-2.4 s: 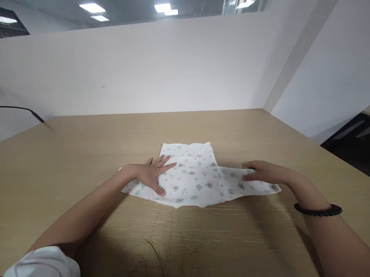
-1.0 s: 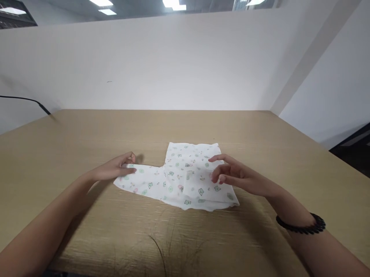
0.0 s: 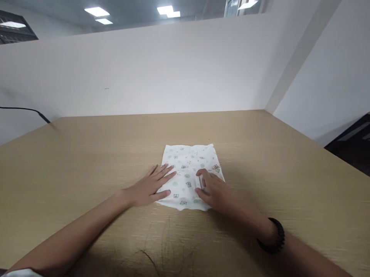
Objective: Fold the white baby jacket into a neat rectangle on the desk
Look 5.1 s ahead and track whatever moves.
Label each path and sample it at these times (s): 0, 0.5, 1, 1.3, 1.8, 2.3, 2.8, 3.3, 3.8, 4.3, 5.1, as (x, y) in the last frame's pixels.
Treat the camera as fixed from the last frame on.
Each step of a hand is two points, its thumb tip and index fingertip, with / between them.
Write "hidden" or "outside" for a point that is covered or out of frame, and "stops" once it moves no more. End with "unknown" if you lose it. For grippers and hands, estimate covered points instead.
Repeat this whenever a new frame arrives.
left hand: (170, 195)/(178, 175) (165, 199)/(172, 198) (162, 195)/(170, 187) (163, 192)/(171, 188) (161, 189)/(171, 183) (164, 171)/(168, 171) unknown
right hand: (198, 190)/(197, 178) (226, 206)/(219, 199) (222, 191)/(217, 186) (224, 190)/(217, 190) (223, 176)/(214, 176) (216, 170)/(210, 162) (215, 171)/(215, 160) (206, 182)/(206, 164) (202, 178)/(202, 161) (212, 169)/(221, 157) (195, 188)/(193, 170)

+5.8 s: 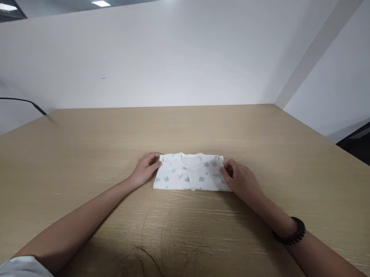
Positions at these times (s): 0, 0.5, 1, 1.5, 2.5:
left hand: (161, 162)/(163, 159) (166, 162)/(167, 161) (164, 161)/(163, 161) (185, 201)/(192, 177) (175, 183)/(181, 164)
right hand: (223, 168)/(226, 172) (227, 168)/(229, 172) (229, 170)/(231, 170) (202, 187)/(198, 168) (213, 182)/(212, 159)

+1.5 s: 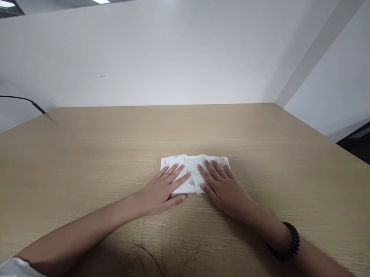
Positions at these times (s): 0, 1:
left hand: (186, 200)/(193, 176) (175, 182)/(182, 163)
right hand: (203, 186)/(199, 167) (214, 181)/(213, 158)

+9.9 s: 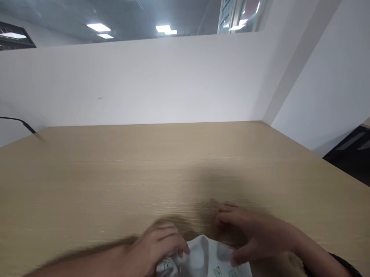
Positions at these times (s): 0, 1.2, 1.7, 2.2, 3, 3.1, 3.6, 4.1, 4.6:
white patterned baby jacket: (202, 262) hidden (189, 189) (186, 194) stops

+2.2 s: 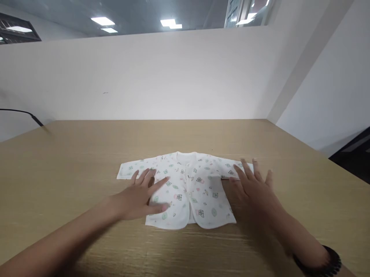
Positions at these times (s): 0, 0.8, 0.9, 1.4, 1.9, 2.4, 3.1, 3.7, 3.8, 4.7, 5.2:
left hand: (167, 207)/(169, 178) (184, 167)/(187, 169) (182, 168)/(186, 169) (186, 165)/(185, 166) (185, 164)/(187, 165) (185, 165)/(185, 167) (185, 167)/(186, 170) (188, 181)/(188, 179) (187, 179)/(187, 180) (186, 181)/(187, 182) (187, 176)/(186, 178)
right hand: (233, 180)/(231, 165) (189, 168)/(190, 167) (188, 169)/(192, 169) (191, 166)/(191, 168) (189, 166)/(188, 168) (189, 166)/(190, 170) (186, 176)/(191, 176) (191, 177)/(193, 179) (193, 179)/(194, 180) (194, 178)/(193, 180) (192, 176)/(190, 179)

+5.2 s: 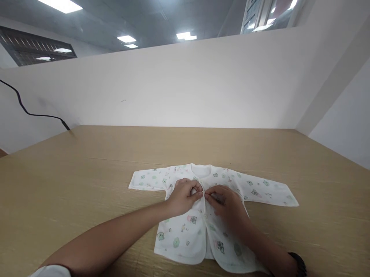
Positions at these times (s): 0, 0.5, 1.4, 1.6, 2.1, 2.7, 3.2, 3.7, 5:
left hand: (202, 194)/(201, 197) (204, 193)/(203, 198) (197, 219)/(202, 217) (201, 236)/(203, 234) (203, 231)/(204, 225) (203, 224)/(203, 226) (203, 227)/(202, 226) (206, 231)/(208, 215) (149, 182)/(147, 172)
right hand: (208, 195)/(205, 199) (208, 197)/(208, 200) (205, 226)/(210, 226) (210, 229)/(210, 231) (212, 229)/(211, 229) (211, 230)/(211, 235) (209, 227)/(209, 228) (212, 220)/(209, 219) (271, 191)/(274, 185)

